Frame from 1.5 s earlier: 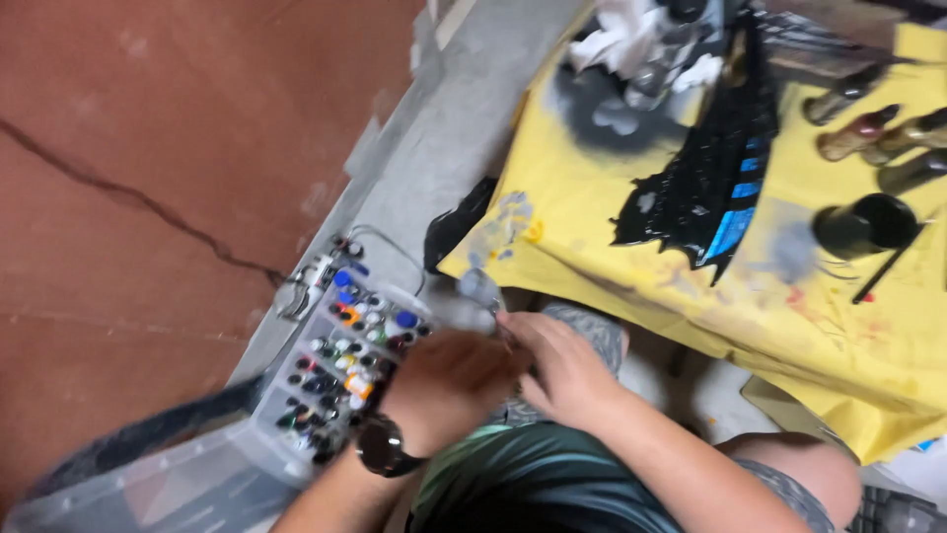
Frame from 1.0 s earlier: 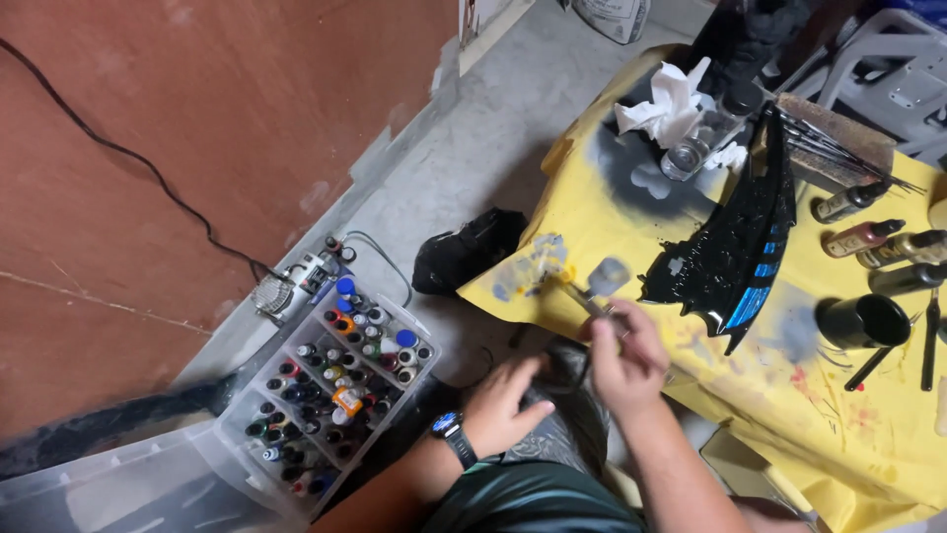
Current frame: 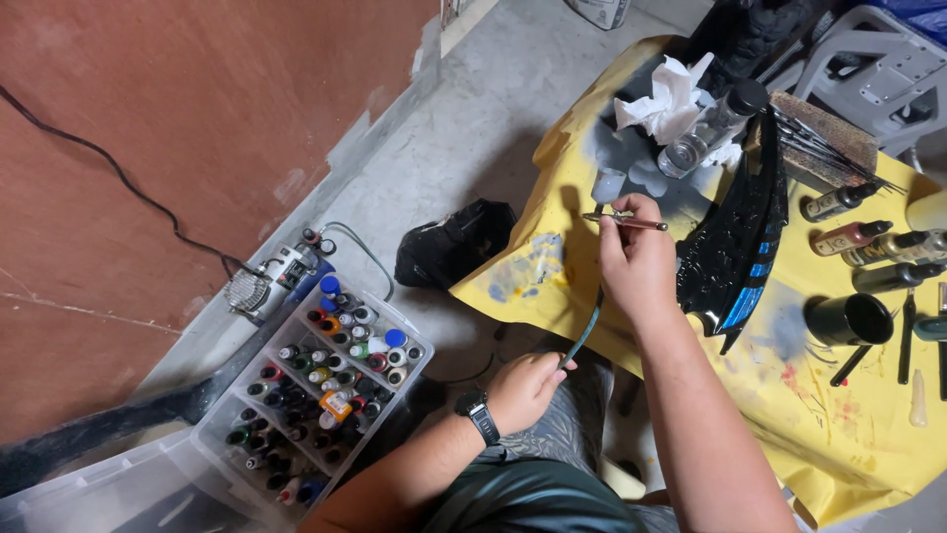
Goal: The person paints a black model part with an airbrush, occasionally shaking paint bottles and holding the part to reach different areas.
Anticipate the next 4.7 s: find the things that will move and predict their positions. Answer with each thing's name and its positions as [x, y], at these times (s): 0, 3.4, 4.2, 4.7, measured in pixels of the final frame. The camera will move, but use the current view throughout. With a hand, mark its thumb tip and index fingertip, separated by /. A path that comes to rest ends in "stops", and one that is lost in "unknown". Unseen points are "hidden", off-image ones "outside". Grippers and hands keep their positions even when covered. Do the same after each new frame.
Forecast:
airbrush with red handle: [621, 219] [787, 478] [837, 530] [879, 524]
airbrush air hose: [589, 326] [693, 425] [740, 466] [805, 483]
left hand: [563, 372]/[571, 369] [630, 420]/[630, 392] [694, 525]/[694, 515] [876, 211]/[895, 175]
right hand: [611, 221]/[618, 210] [768, 489]/[757, 459] outside/[797, 523] [835, 520]/[842, 521]

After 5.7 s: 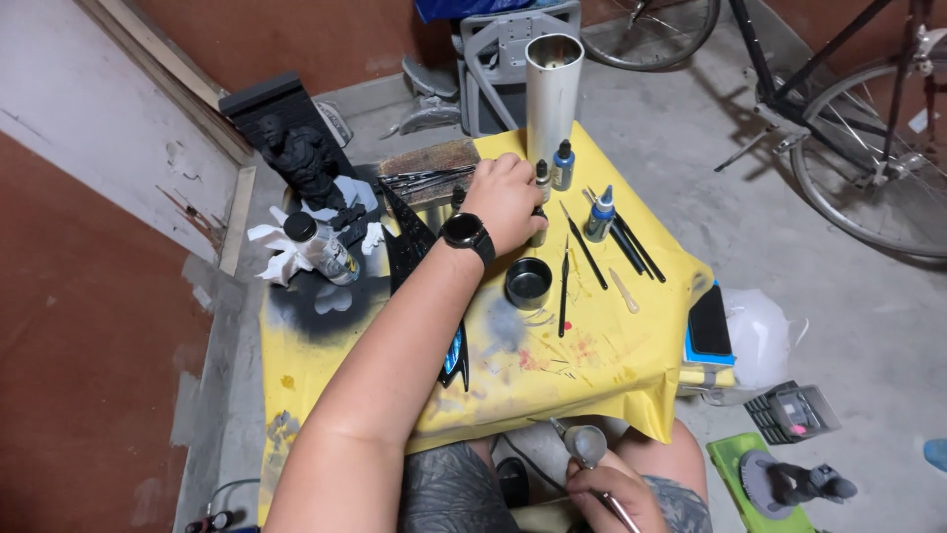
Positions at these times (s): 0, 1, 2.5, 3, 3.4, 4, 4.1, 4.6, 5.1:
airbrush with red handle: [589, 466] [565, 489] [540, 477] [539, 478] [531, 462] [520, 497] [517, 462] [495, 477] [531, 497]
dark paint bottle: [537, 231] [313, 485] outside outside [373, 519] outside [382, 511] [465, 502] [493, 527]
black bottle cap: hidden [296, 482] outside outside [375, 523] outside [380, 517] [474, 503] [515, 516]
airbrush air hose: [533, 465] [490, 511] [482, 498] [483, 496] [480, 478] [468, 496] [465, 464] hidden hidden
left hand: [547, 225]/[535, 206] [303, 495]/[308, 467] outside outside outside outside outside [462, 530]/[463, 486] outside/[494, 494]
right hand: [571, 490]/[571, 496] [544, 511]/[535, 504] [521, 498]/[513, 492] [522, 495]/[515, 487] [517, 499]/[515, 497] [511, 506]/[501, 495] [515, 507]/[502, 494] [484, 530]/[485, 498] [513, 523]/[518, 512]

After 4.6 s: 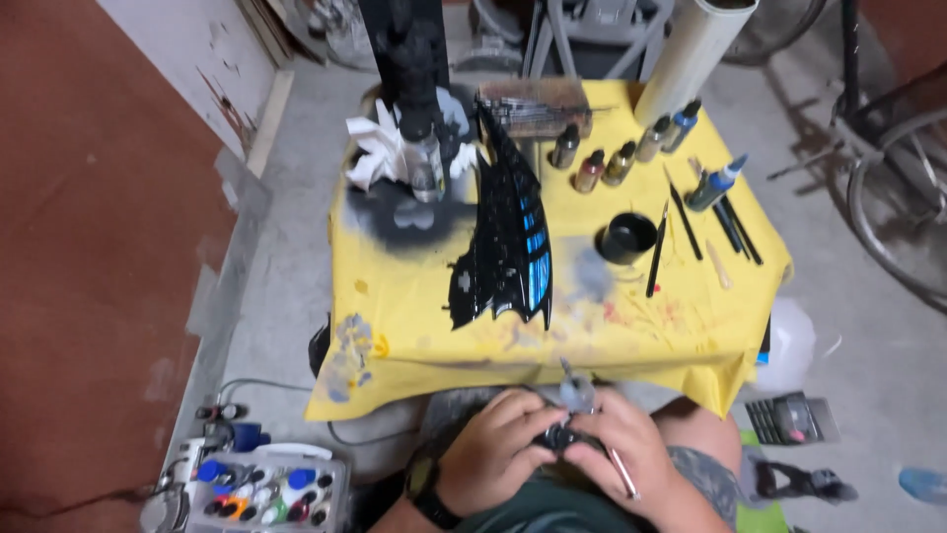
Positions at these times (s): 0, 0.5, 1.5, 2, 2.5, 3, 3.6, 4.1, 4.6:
airbrush with red handle: [589, 417] [626, 442] [637, 434] [632, 422] [632, 428] [651, 435] [650, 449] [647, 457] [648, 459]
dark paint bottle: [547, 437] [571, 465] [580, 455] [581, 447] [585, 450] [581, 450] [619, 396] hidden hidden
black bottle cap: [562, 438] [601, 458] [616, 450] [613, 440] [618, 444] [630, 447] [627, 450] stops
left hand: [556, 459]/[559, 420] [593, 484]/[583, 434] [602, 478]/[590, 431] [600, 469]/[589, 424] [603, 472]/[593, 427] [587, 458]/[593, 433] [610, 410]/[627, 379] [642, 403]/[653, 395] [654, 405]/[649, 408]
right hand: [576, 464]/[572, 435] [608, 462]/[605, 454] [614, 462]/[606, 438] [607, 455]/[607, 429] [614, 463]/[607, 428] [629, 457]/[620, 434] [626, 465]/[618, 436] stops

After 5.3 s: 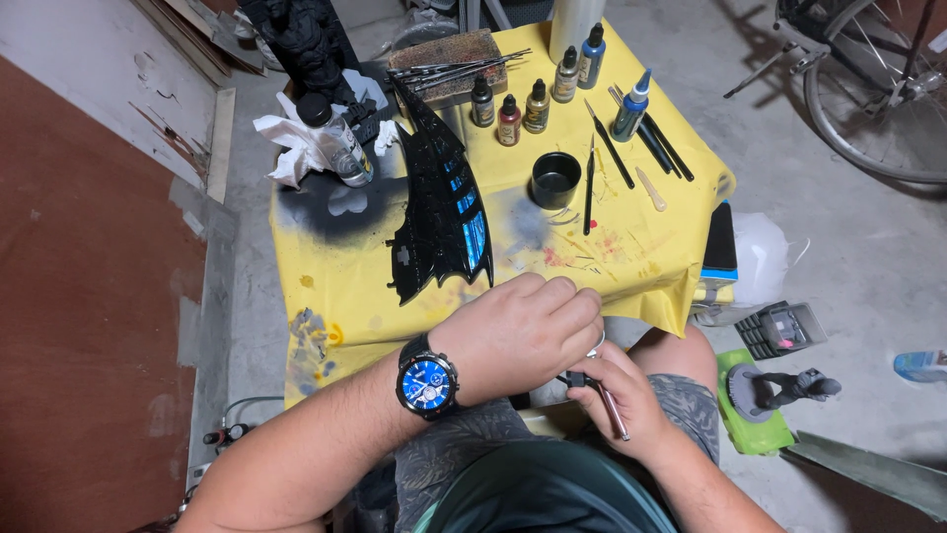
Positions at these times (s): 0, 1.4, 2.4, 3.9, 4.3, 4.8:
airbrush with red handle: [601, 385] [594, 366] [611, 357] [613, 346] [667, 316] [675, 346]
dark paint bottle: hidden [542, 320] [558, 380] [560, 367] [558, 227] [582, 101]
black bottle cap: [574, 378] [572, 377] [596, 370] [593, 358] [577, 216] [577, 155]
airbrush air hose: hidden [543, 382] hidden hidden [564, 362] [584, 365]
left hand: [583, 327]/[577, 330] [535, 336]/[548, 303] [565, 379]/[575, 369] [566, 381]/[557, 343] [572, 239]/[581, 200] [582, 110]/[582, 82]
right hand: [576, 392]/[565, 367] [570, 388]/[562, 367] [589, 381]/[593, 365] [593, 365]/[588, 352] [639, 343]/[633, 313] [651, 365]/[647, 350]

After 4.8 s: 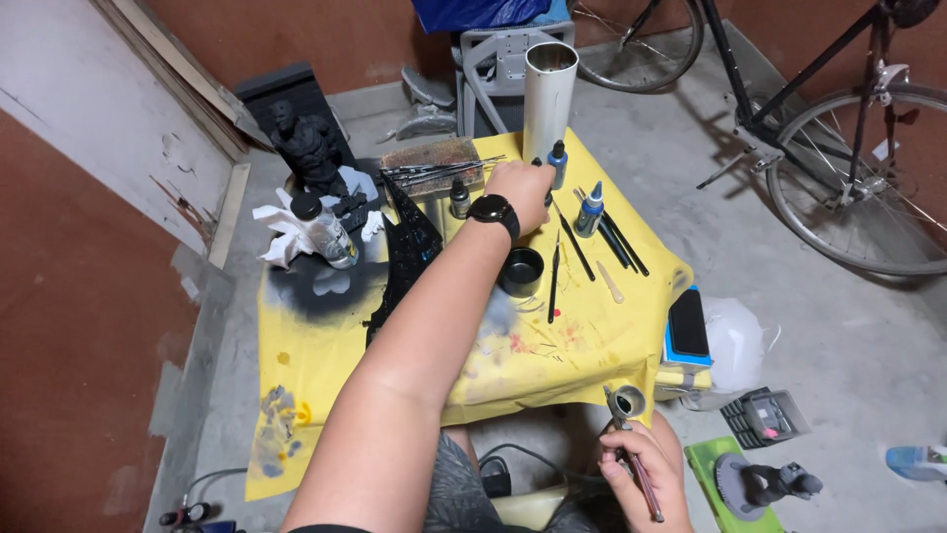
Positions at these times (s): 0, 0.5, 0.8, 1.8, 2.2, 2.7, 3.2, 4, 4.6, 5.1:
airbrush with red handle: [627, 441] [622, 445] [612, 443] [584, 447] [579, 440] [561, 407] [519, 347] [504, 338] [509, 341] [540, 348]
black bottle cap: [532, 257] [537, 214] [539, 195] stops
black wing-shaped model part with blue panels: [408, 255] [408, 255] [408, 255] [414, 283] [415, 269] [418, 300] [411, 312] stops
airbrush air hose: [540, 457] [533, 456] [523, 452] [503, 461] [495, 463] [493, 476] [484, 433] [475, 427] [477, 429] [497, 433]
left hand: [545, 212]/[544, 188] [549, 204]/[538, 185] [365, 275]/[371, 264] [413, 262]/[381, 277] [406, 268]/[400, 264] [397, 301]/[394, 280] [388, 311]/[389, 291] [387, 317]/[389, 299] stops
right hand: [604, 461]/[601, 444] [598, 461]/[595, 445] [591, 459]/[590, 443] [564, 464]/[559, 448] [565, 448]/[552, 436] [553, 409]/[563, 386] [511, 345]/[513, 326] [494, 338]/[494, 324] [499, 340]/[501, 328] [530, 348]/[533, 328]

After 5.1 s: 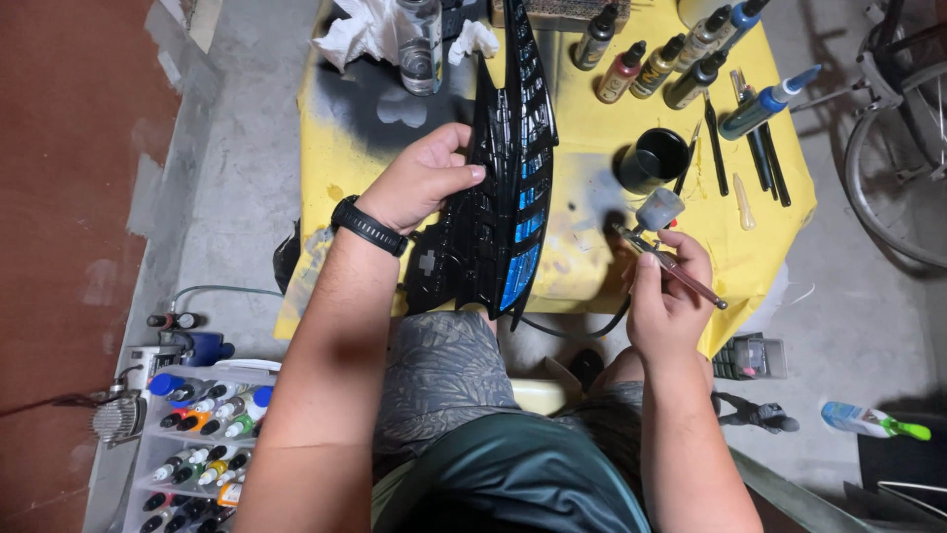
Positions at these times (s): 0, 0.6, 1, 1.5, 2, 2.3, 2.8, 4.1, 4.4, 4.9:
airbrush with red handle: [663, 259] [621, 320] [612, 299] [606, 293] [606, 291] [605, 292] [605, 289] [620, 289] [642, 291] [699, 261]
black wing-shaped model part with blue panels: [502, 178] [498, 177] [499, 178] [499, 179] [498, 178] [498, 179] [498, 179] [496, 175] [506, 176] [545, 242]
airbrush air hose: [580, 336] [534, 364] [536, 353] [540, 353] [541, 353] [540, 353] [542, 352] [548, 351] [567, 329] [603, 310]
left hand: [483, 172]/[487, 150] [480, 165]/[482, 144] [479, 164]/[482, 141] [479, 164]/[480, 142] [479, 163]/[480, 141] [479, 163]/[480, 140] [478, 163]/[480, 141] [479, 164]/[479, 140] [480, 177]/[485, 149] [490, 254]/[512, 229]
right hand: [651, 255]/[661, 234] [606, 323]/[618, 299] [597, 297]/[612, 274] [591, 290]/[604, 270] [590, 290]/[604, 270] [588, 290]/[604, 270] [590, 288]/[606, 269] [605, 290]/[620, 268] [620, 286]/[612, 271] [635, 276]/[665, 262]

